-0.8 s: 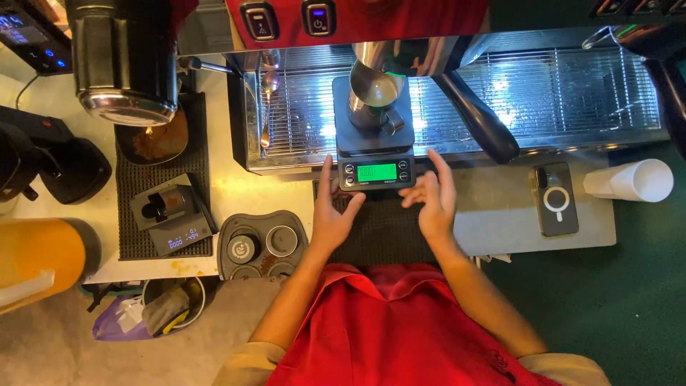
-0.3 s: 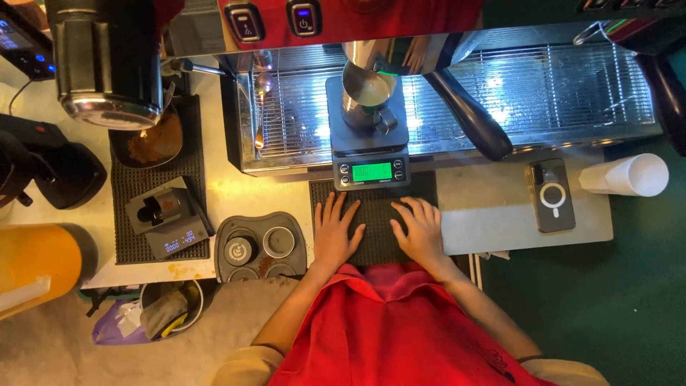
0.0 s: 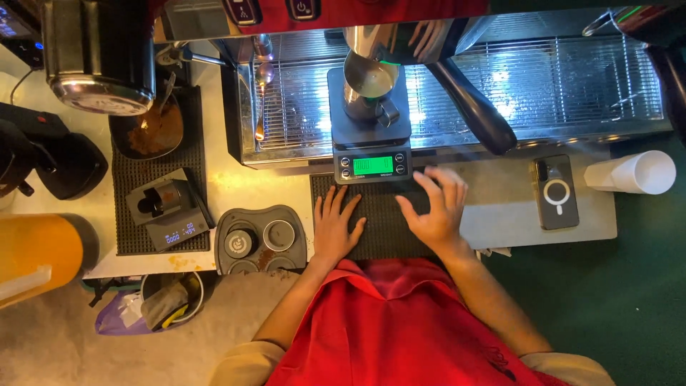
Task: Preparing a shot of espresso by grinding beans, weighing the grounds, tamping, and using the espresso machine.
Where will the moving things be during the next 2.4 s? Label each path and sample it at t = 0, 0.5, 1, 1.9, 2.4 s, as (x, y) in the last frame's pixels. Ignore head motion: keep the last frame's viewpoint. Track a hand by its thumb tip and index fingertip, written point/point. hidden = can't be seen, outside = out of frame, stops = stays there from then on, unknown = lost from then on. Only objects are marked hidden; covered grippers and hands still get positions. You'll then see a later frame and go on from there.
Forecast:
left hand: (364, 216)/(359, 195) (364, 216)/(359, 194) (351, 195)/(312, 162) (356, 178)/(332, 143) (389, 216)/(388, 207)
right hand: (398, 195)/(415, 173) (383, 184)/(401, 161) (386, 188)/(410, 147) (392, 175)/(403, 152) (586, 152)/(628, 107)

